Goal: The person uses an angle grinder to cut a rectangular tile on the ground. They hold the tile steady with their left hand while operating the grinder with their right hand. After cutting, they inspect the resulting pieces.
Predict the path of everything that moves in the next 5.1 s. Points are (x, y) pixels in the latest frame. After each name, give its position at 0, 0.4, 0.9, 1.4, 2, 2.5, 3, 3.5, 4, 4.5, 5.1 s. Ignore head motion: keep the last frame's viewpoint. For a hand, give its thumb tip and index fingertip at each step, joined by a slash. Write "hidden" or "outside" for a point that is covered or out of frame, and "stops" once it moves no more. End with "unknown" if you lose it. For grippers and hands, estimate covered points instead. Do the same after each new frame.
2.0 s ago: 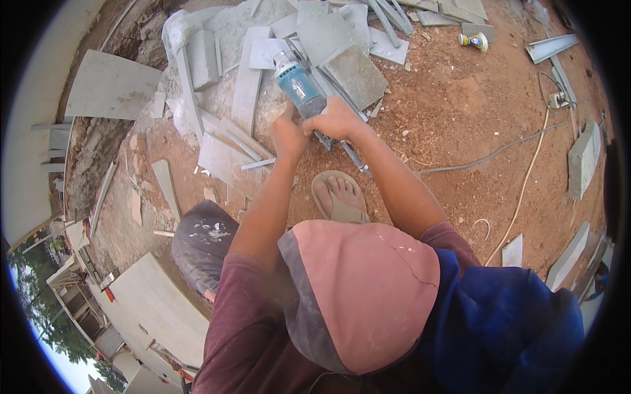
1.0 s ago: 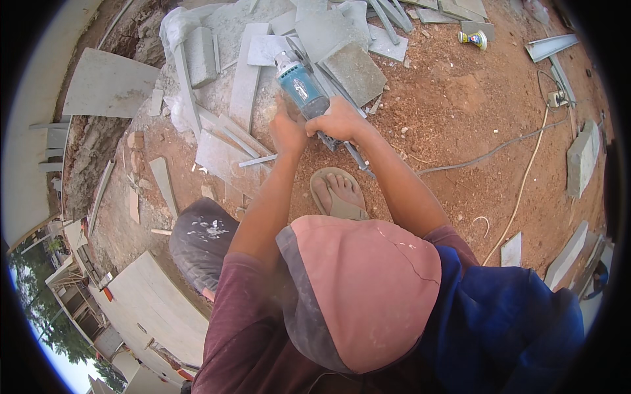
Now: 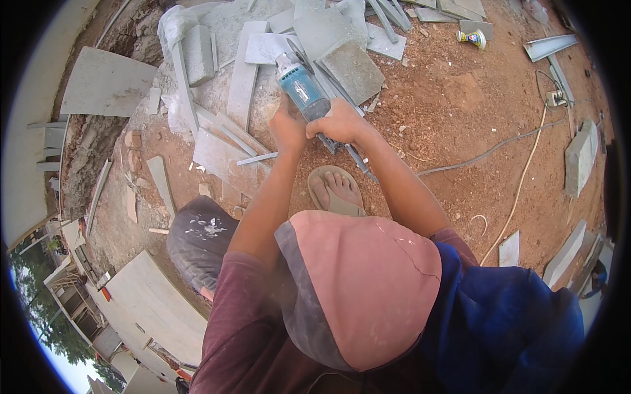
blue angle grinder: (303, 89) (305, 90) (307, 91) (309, 94) (310, 96) (312, 99) (315, 101) (316, 103) (316, 106) stops
left hand: (303, 111)/(286, 91) (301, 114)/(292, 94) (299, 113)/(292, 93) (300, 111)/(297, 96) (300, 111)/(293, 94) (302, 109)/(299, 101) stops
right hand: (315, 133)/(321, 124) (316, 136)/(321, 127) (316, 135)/(321, 126) (319, 140)/(324, 132) (315, 142)/(326, 133) (321, 144)/(327, 136) (319, 146)/(329, 140) (321, 148)/(331, 142) (321, 151)/(331, 143) (326, 151)/(332, 142) (328, 156)/(334, 147)

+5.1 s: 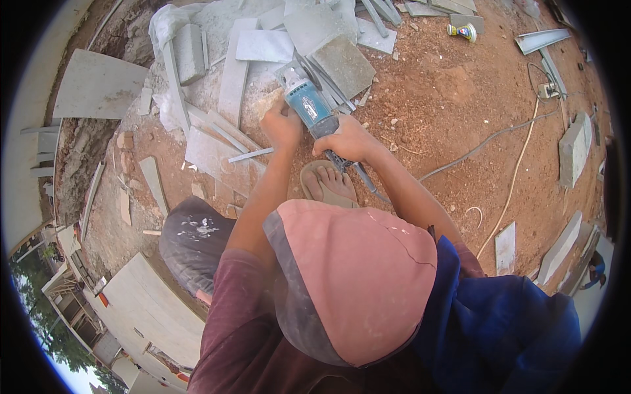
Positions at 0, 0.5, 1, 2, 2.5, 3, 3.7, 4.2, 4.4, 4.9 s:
blue angle grinder: (310, 104) (310, 107) (312, 109) (314, 112) (316, 114) (318, 116) (319, 118) (321, 120) stops
right hand: (319, 151)/(325, 142) (320, 153)/(325, 141) (319, 154)/(326, 147) (323, 157)/(330, 152) (325, 160)/(332, 153) (328, 162)/(334, 155) (330, 166)/(336, 159) (331, 168)/(338, 162) stops

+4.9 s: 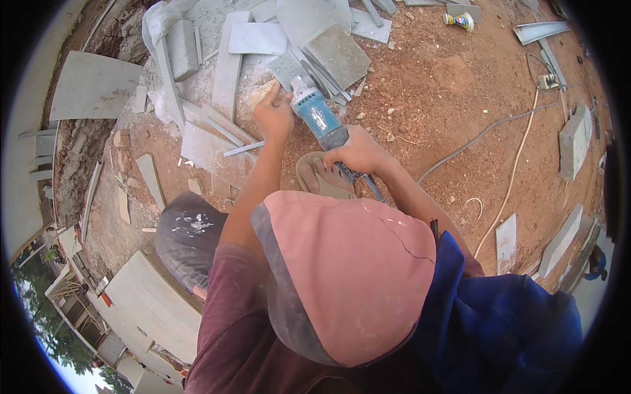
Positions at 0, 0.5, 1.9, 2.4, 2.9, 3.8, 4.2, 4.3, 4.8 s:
blue angle grinder: (317, 114) (320, 118) (416, 102) (422, 87) (415, 82) (427, 61) (420, 63) stops
gray rectangular tile: (284, 69) (286, 70) (294, 77) (296, 80) (296, 80) (298, 72) (279, 86) (279, 83) (283, 88)
left hand: (290, 97)/(277, 84) (290, 97)/(277, 83) (317, 99)/(265, 68) (380, 149)/(371, 133) (380, 149)/(376, 140) (302, 109)/(282, 77) (290, 120)/(263, 92) (292, 113)/(274, 87) (319, 100)/(325, 92)
right hand: (329, 164)/(336, 157) (331, 166)/(338, 159) (394, 144)/(400, 133) (394, 120)/(399, 113) (385, 112)/(392, 107) (407, 91)/(430, 89) stops

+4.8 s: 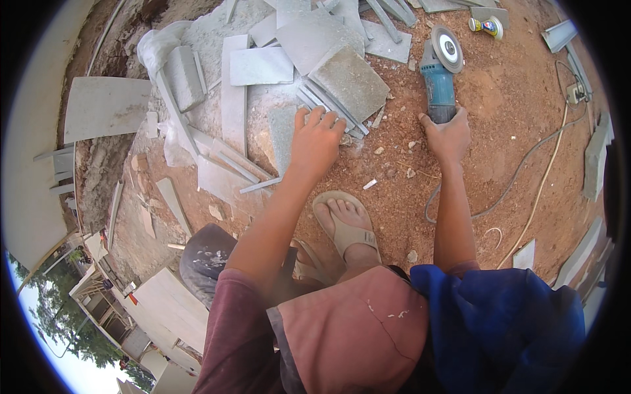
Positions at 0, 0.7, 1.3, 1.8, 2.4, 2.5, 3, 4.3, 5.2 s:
blue angle grinder: (440, 81) (439, 83) (439, 79) (435, 81) (434, 83) (434, 83) (434, 84) (428, 94) (428, 94)
narrow gray tile strip: hidden (323, 91) (267, 124) (268, 102) (301, 70) (301, 69) (292, 71) (229, 158) (257, 163)
narrow gray tile strip: (336, 105) (336, 105) (336, 105) (336, 105) (336, 105) (336, 105) (331, 103) (282, 163) (251, 179)
left hand: (333, 133)/(340, 122) (310, 93)/(311, 83) (267, 94)/(270, 93) (277, 97)/(275, 103) (317, 85)/(295, 85) (316, 87)/(295, 86) (309, 88)/(302, 81) (232, 127)/(249, 112) (224, 146)/(244, 132)
right hand: (426, 115)/(455, 112) (424, 115)/(454, 113) (424, 112)/(453, 112) (422, 112)/(451, 112) (420, 113)/(448, 112) (420, 114)/(448, 112) (419, 114)/(448, 111) (316, 186)/(322, 162) (282, 199)/(290, 179)

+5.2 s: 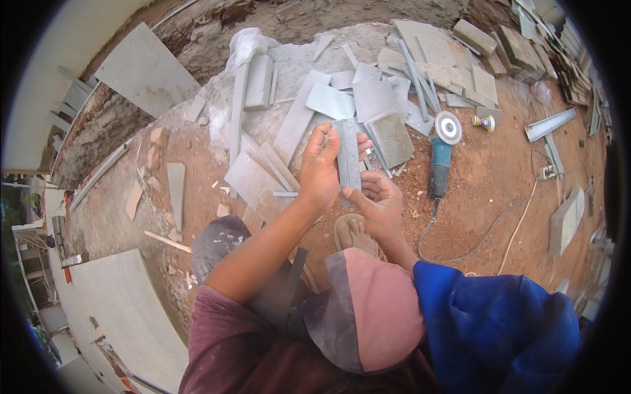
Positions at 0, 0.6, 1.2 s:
left hand: (330, 130)/(344, 129) (329, 127)/(347, 128) (347, 129)/(346, 121)

